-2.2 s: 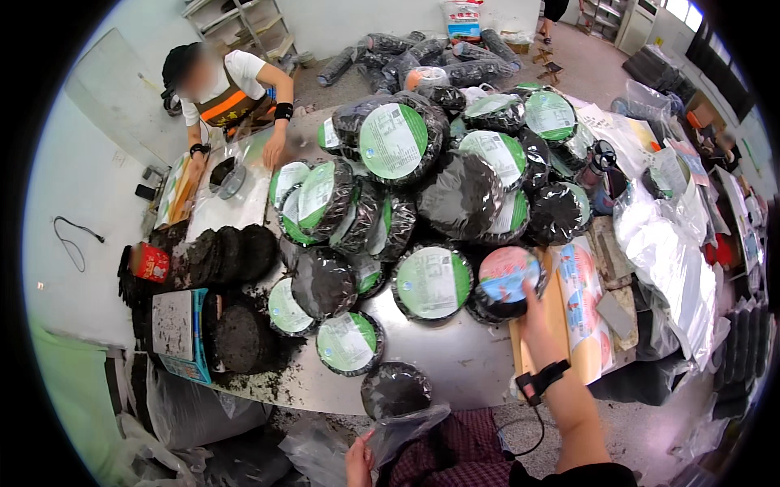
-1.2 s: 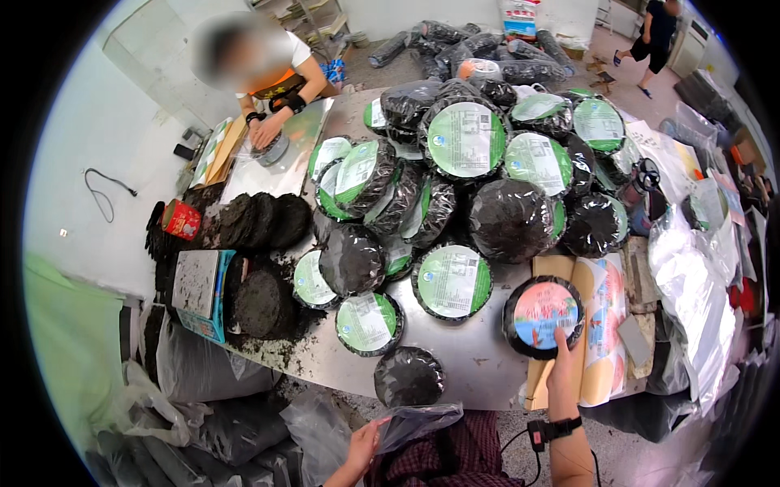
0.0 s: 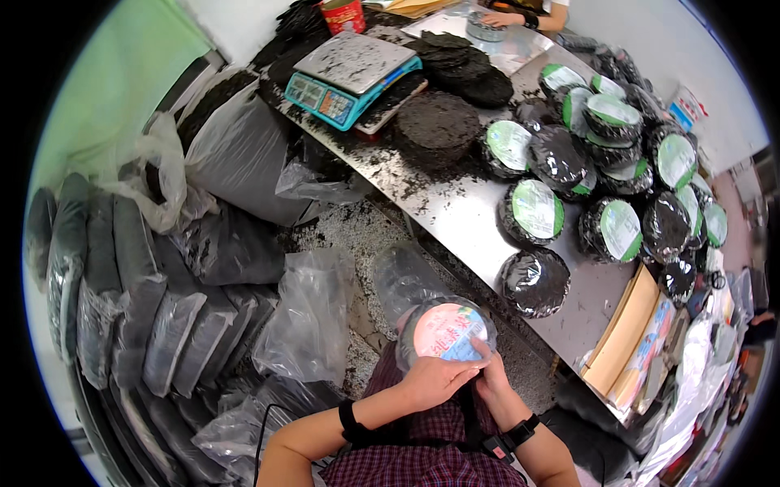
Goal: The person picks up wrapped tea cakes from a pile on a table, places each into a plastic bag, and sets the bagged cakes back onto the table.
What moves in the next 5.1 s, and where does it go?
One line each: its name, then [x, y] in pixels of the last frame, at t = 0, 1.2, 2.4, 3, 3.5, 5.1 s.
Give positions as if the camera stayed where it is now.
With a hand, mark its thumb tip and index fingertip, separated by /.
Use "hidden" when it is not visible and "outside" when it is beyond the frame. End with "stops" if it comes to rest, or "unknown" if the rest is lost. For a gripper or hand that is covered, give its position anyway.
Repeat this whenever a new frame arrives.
wrapped dark cake with pink label: [447, 335] [475, 313] [474, 307] [493, 306] [495, 306] [502, 305]
clear plastic bag: [420, 304] [465, 315] [474, 298] [485, 305] [486, 309] [492, 306]
wrapped dark round cake: [535, 281] [582, 303] [647, 299] stops
wrapped cake with green and pink labels: [613, 229] [613, 229] [641, 287] [549, 305] [562, 282] [562, 282]
wrapped dark round cake: [667, 225] [667, 225] [667, 225] [667, 225] [638, 282] [697, 244]
left hand: [474, 373]/[489, 360] [406, 311]/[418, 306] [440, 311]/[439, 297] [473, 285]/[474, 288] [480, 289]/[480, 293] [485, 294]/[484, 293]
right hand: [472, 342]/[468, 334] [540, 323]/[554, 304] [642, 308]/[632, 300] [552, 311]/[550, 303] [626, 316]/[609, 314] [697, 271]/[691, 270]

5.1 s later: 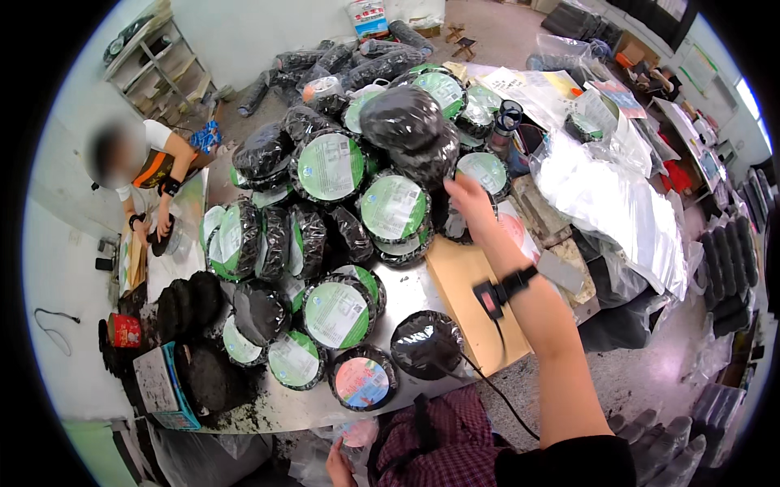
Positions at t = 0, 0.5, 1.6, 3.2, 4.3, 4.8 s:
wrapped dark cake with pink label: [357, 431] [356, 436] [360, 433] [346, 461] hidden hidden
clear plastic bag: [351, 441] [349, 444] [354, 449] [348, 472] outside outside
wrapped dark round cake: [427, 345] [427, 345] [425, 346] [383, 389] outside outside
wrapped dark round cake: [427, 158] [442, 163] stops
left hand: [334, 448]/[340, 439] [336, 458]/[337, 449] [337, 458]/[348, 450] outside outside outside
right hand: [450, 189]/[453, 183] [505, 312]/[512, 300] [457, 368]/[436, 359] [391, 380]/[393, 358] outside outside

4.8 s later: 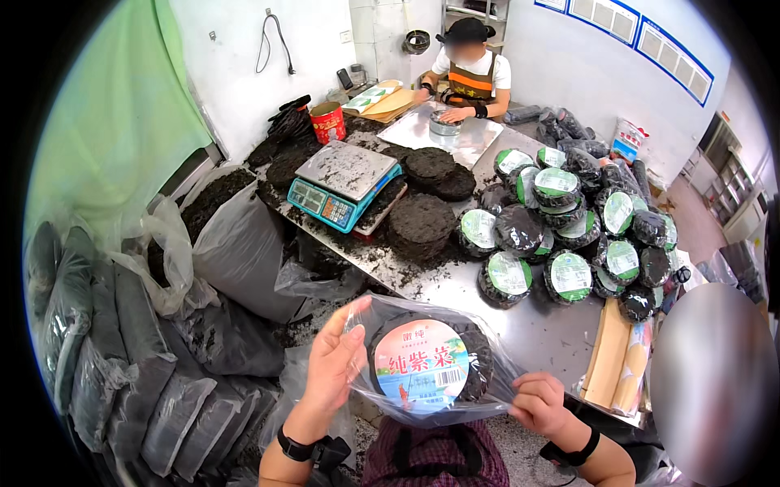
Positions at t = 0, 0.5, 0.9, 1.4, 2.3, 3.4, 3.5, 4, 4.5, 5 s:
clear plastic bag: [427, 363] [520, 322] [516, 282] [501, 269] [499, 280] [498, 296] [497, 296] [503, 303] [509, 303] [511, 294]
wrapped dark round cake: [427, 365] [520, 325] [516, 287] [497, 269] [498, 282] [495, 301] [494, 300] [503, 303] [505, 295] [512, 294]
wrapped cake with green label: hidden hidden hidden hidden hidden hidden hidden [604, 332] [583, 326] [587, 314]
left hand: [362, 329]/[364, 302] [497, 329]/[528, 320] [496, 299]/[515, 294] [494, 283]/[489, 285] [487, 247]/[478, 264] [497, 245]/[508, 250] [493, 248]/[505, 253] [521, 286]/[525, 277] [508, 281]/[511, 281] [522, 280]/[525, 282]
right hand: [499, 409]/[514, 401] [549, 395]/[581, 369] [555, 308]/[579, 294] [527, 263]/[516, 267] [510, 288]/[520, 257] [543, 268]/[530, 263] [535, 266]/[523, 263] [523, 262]/[516, 257] [559, 332]/[575, 328] [529, 277]/[529, 275]

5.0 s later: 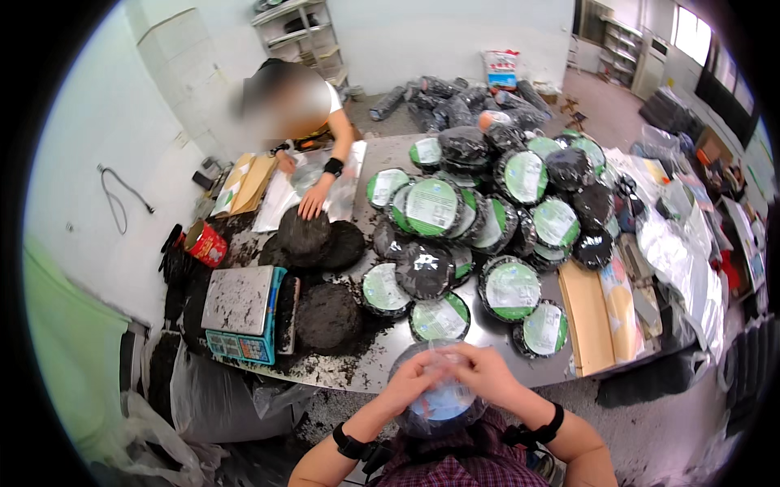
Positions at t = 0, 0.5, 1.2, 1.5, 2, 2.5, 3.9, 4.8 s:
clear plastic bag: [439, 390] [450, 388] [428, 393] [428, 382] [429, 384] [437, 390] [486, 303] [544, 118]
left hand: [443, 368]/[450, 363] [448, 378]/[454, 388] [423, 366]/[425, 366] [409, 360]/[408, 359] [410, 374]/[411, 379] [415, 369]/[411, 364] [311, 393]/[315, 389] [528, 369]/[527, 357]
right hand: [449, 365]/[451, 354] [444, 360]/[444, 358] [440, 367]/[434, 345] [429, 354]/[426, 350] [454, 364]/[459, 357] [423, 376]/[425, 368] [535, 173]/[530, 178] [605, 275]/[610, 274]

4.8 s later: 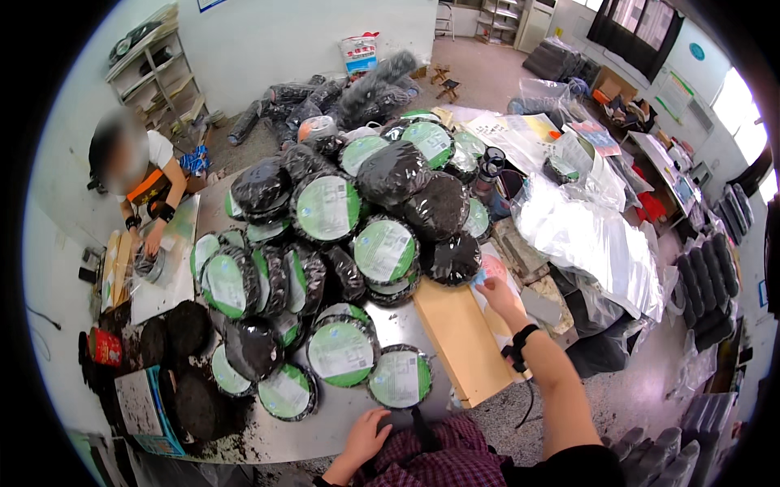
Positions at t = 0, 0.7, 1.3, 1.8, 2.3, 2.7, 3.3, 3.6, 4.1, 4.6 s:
wrapped dark round cake: [438, 206] [438, 206] [460, 250] [429, 328] [412, 385] [337, 437] [346, 414] stops
wrapped cake with green label: [400, 376] [412, 363] [421, 353] [412, 364] [405, 372] [401, 377] [403, 398] [407, 383] [406, 380] [417, 378]
sheet of round pink stickers: [502, 292] [502, 292] [502, 292] [502, 292] [502, 292] [502, 292] [502, 292] [503, 307] stops
left hand: [389, 428]/[386, 415] [416, 370]/[408, 348] [453, 286]/[430, 258] [388, 339]/[378, 324] [366, 389]/[369, 373] [306, 455]/[320, 442] [380, 410]/[381, 398] [383, 400]/[381, 388] [381, 393]/[377, 382] [386, 397]/[389, 392]
right hand: [478, 284]/[487, 279] [462, 338]/[467, 336] [474, 288]/[481, 274] [520, 266]/[519, 264] [437, 422]/[420, 396] [421, 378]/[434, 375] [488, 342]/[498, 329] [475, 304]/[479, 300] [523, 267]/[523, 268] [458, 408]/[444, 389]

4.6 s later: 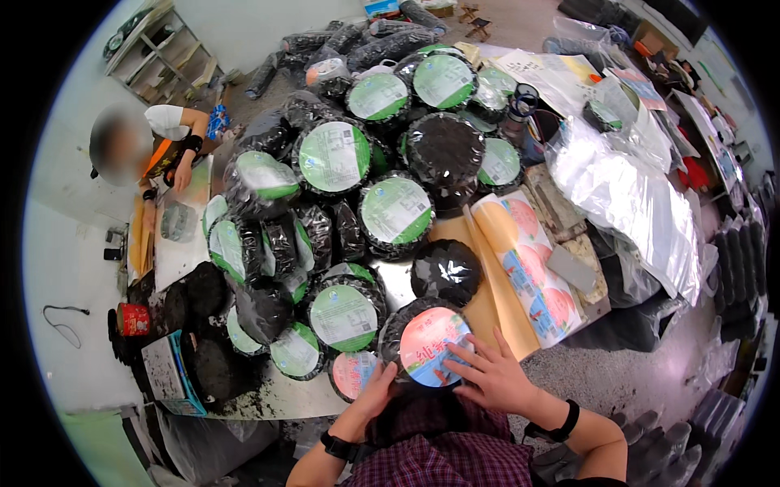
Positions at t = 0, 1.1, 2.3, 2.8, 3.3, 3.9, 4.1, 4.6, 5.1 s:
wrapped dark round cake: [445, 273] [446, 276] [422, 321] [433, 286] stops
wrapped cake with green label: [345, 317] [345, 317] [345, 317] [345, 317] [343, 310] [374, 347] [380, 345] [386, 342] [404, 333]
round pink and blue sticker: hidden hidden [550, 310] [550, 310] [550, 310] [550, 310] [550, 310] [554, 304] [530, 292]
left hand: [392, 363]/[399, 355] [430, 282]/[411, 284] [368, 317]/[384, 310] [396, 315]/[382, 291] [354, 348]/[333, 317] [331, 372]/[346, 356] [334, 367]/[352, 352] [342, 360]/[359, 348] [352, 355]/[373, 343]
right hand: [463, 387]/[447, 365] [577, 279]/[577, 279] [494, 350]/[502, 344] [544, 334]/[549, 324] [541, 332]/[547, 325] [542, 330]/[548, 325] [528, 328]/[543, 319] [544, 317]/[549, 318] [546, 332]/[543, 312]

